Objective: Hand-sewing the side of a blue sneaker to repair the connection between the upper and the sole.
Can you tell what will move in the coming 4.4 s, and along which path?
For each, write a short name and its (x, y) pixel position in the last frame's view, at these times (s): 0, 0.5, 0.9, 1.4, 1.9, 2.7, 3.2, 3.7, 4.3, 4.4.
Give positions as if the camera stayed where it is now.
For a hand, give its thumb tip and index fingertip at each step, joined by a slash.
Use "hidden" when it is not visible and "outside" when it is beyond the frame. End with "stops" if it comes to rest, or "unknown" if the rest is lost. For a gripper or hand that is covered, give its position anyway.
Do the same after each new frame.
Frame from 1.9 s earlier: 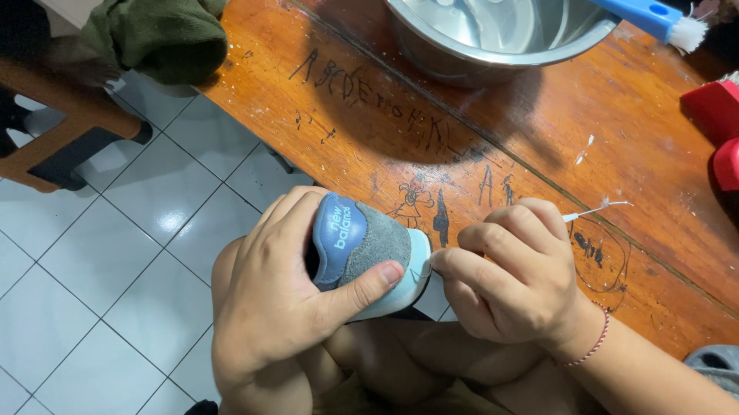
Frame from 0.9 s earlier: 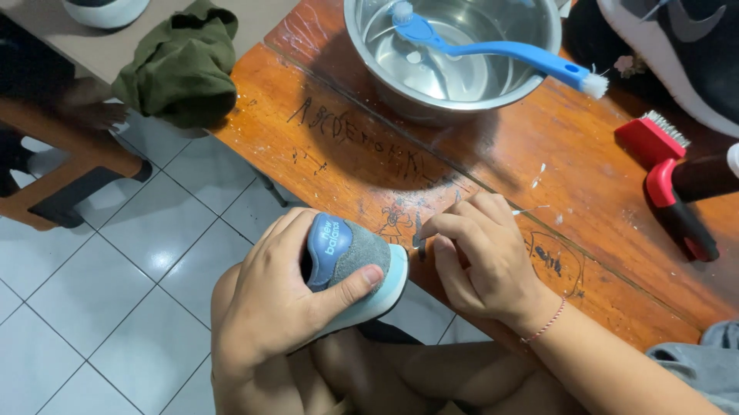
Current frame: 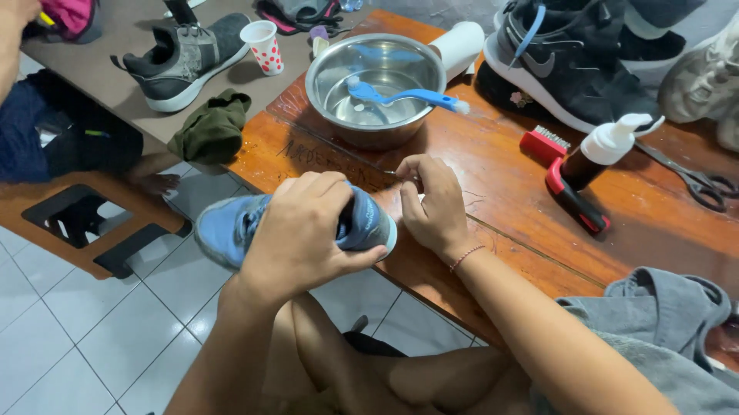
blue New Balance sneaker: (283, 231) (340, 200) (354, 207) (351, 215) (338, 205) (310, 203) (291, 236) (304, 218) (307, 210) (304, 210)
thin metal hooked sewing tool: (404, 176) (440, 165) (430, 166) (430, 166) (435, 165) (439, 159) (387, 198) (403, 187) (398, 190) (396, 190)
left hand: (384, 250)/(344, 216) (405, 250)/(394, 193) (364, 221)/(372, 180) (376, 196)/(375, 202) (403, 226)/(400, 209) (357, 232)/(325, 153) (312, 227)/(279, 207) (338, 218)/(302, 174) (321, 199)/(304, 178) (321, 200)/(299, 179)
right hand: (411, 186)/(402, 178) (433, 166)/(430, 162) (429, 171)/(423, 170) (428, 171)/(424, 172) (434, 167)/(428, 165) (437, 161)/(431, 164) (362, 211)/(354, 201) (392, 198)/(384, 204) (377, 206)/(360, 209) (366, 216)/(359, 211)

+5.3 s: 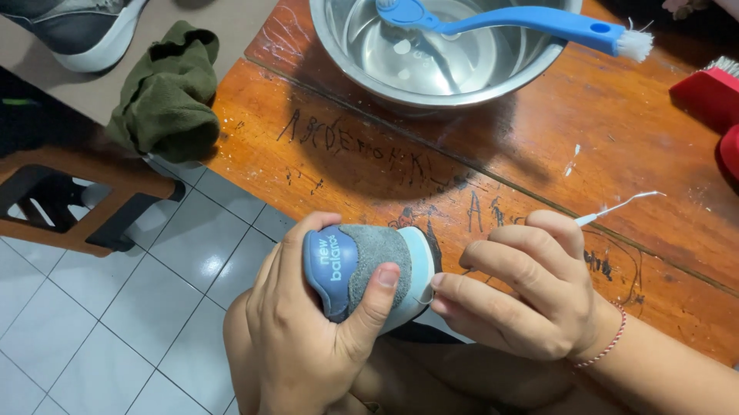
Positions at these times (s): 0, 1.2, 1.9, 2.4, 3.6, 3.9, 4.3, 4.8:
thin metal hooked sewing tool: (543, 239) (550, 230) (541, 228) (549, 230) (558, 251) (565, 257) (564, 253) (531, 238)
right hand: (437, 302)/(438, 275) (442, 278)/(447, 261) (439, 283)/(445, 268) (443, 283)/(443, 270) (433, 284)/(434, 275) (435, 290)/(432, 280) (430, 284)/(438, 276) (429, 273)/(440, 263)

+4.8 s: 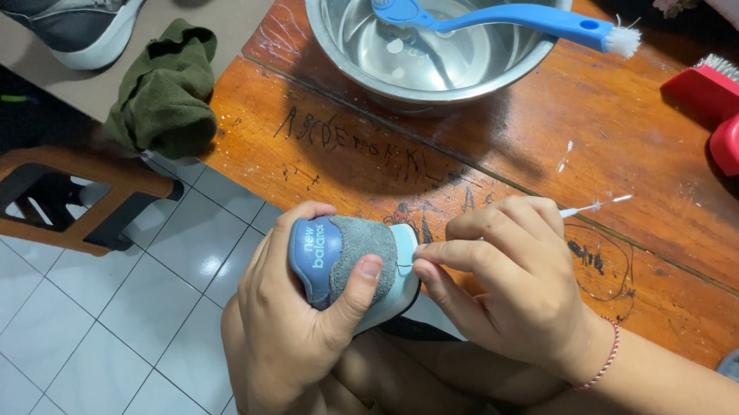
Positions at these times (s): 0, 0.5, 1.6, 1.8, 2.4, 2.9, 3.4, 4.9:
thin metal hooked sewing tool: (520, 228) (519, 229) (528, 224) (526, 227) (529, 229) (527, 228) (531, 234) (467, 235)
left hand: (374, 263)/(329, 213) (378, 262)/(330, 214) (383, 264)/(333, 216) (382, 263)/(332, 216) (384, 264)/(333, 216) (385, 266)/(333, 216) (382, 263)/(331, 216) (337, 245)/(321, 209)
right hand: (420, 263)/(431, 254) (420, 254)/(436, 253) (424, 249)/(440, 251) (424, 255)/(436, 255) (423, 255)/(439, 257) (419, 262)/(439, 262) (417, 260)/(435, 264) (403, 303)/(419, 222)

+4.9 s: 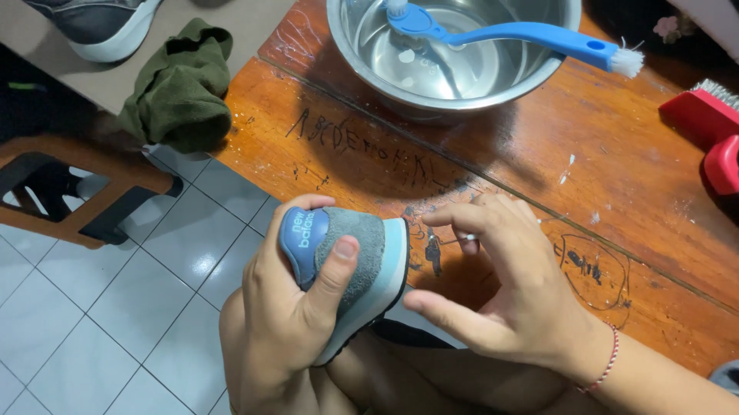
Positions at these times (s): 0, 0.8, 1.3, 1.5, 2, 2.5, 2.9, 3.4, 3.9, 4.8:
blue New Balance sneaker: (349, 274) (360, 293) (358, 302) (360, 297) stops
thin metal hooked sewing tool: (473, 237) (468, 239) (496, 196) (516, 215) (533, 227) (540, 233) (534, 232) (515, 250) (517, 254) (523, 254)
left hand: (348, 242)/(331, 208) (367, 249)/(345, 198) (360, 230)/(323, 177) (360, 227)/(320, 174) (374, 238)/(328, 177) (377, 240)/(329, 177) (374, 237)/(330, 177) (369, 229)/(331, 175) stops
right hand: (408, 301)/(427, 223) (406, 312)/(405, 209) (492, 211)/(466, 184) (471, 224)/(454, 237) (477, 230)/(425, 242) (463, 244)/(427, 257) (451, 256)/(427, 261) (444, 290)/(412, 278) (431, 287)/(415, 281) (436, 282)/(413, 276)

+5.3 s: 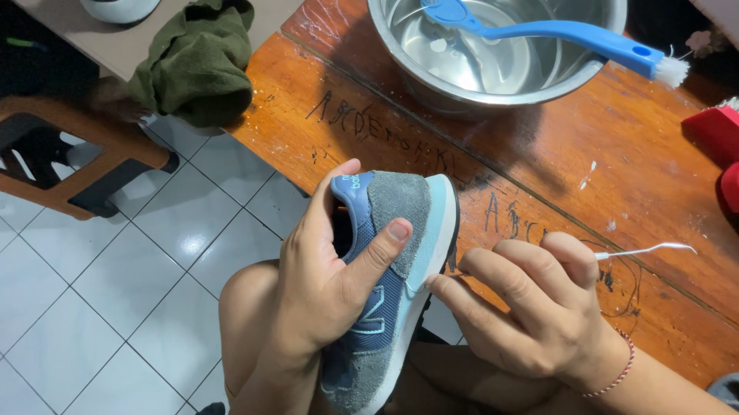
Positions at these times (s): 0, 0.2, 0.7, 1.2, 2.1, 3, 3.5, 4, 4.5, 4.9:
blue New Balance sneaker: (381, 290) (382, 289) (382, 289) (381, 289) (383, 291) (382, 291) (382, 294) (401, 308) (441, 264) (514, 299)
thin metal hooked sewing tool: (554, 263) (556, 261) (554, 260) (553, 263) (550, 263) (548, 269) (555, 267) (607, 295) hidden outside
left hand: (400, 223)/(356, 165) (402, 224)/(357, 164) (400, 223)/(356, 165) (400, 223)/(355, 163) (400, 220)/(355, 163) (402, 222)/(357, 163) (403, 221)/(357, 161) (442, 263)/(380, 170) (568, 331)/(677, 300) (420, 334)/(407, 316)
right hand: (461, 292)/(435, 281) (458, 284)/(439, 278) (459, 282)/(436, 277) (455, 286)/(435, 278) (444, 288)/(438, 286) (456, 308)/(431, 294) (450, 295)/(438, 292) (555, 332)/(502, 298) unknown

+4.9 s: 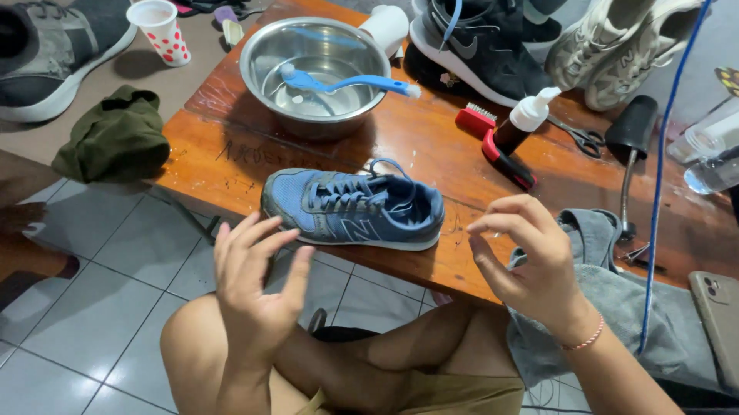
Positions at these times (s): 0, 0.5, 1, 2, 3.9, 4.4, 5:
blue New Balance sneaker: (353, 210) (344, 218) (370, 207) (451, 173) stops
blue New Balance sneaker: (540, 8) (540, 8) (540, 8) outside outside (150, 195) (312, 224)
thin metal hooked sewing tool: (508, 234) (467, 203) (498, 211) hidden hidden (314, 51) hidden
left hand: (308, 250)/(295, 237) (249, 317)/(265, 301) (372, 282)/(372, 252) (446, 245)/(441, 238) (345, 182)/(325, 187) (230, 252)/(275, 260) (230, 72)/(256, 121)
right hand: (475, 237)/(472, 229) (406, 211)/(400, 195) (413, 239)/(427, 226) outside outside (314, 160)/(290, 92) (341, 212)/(331, 144)

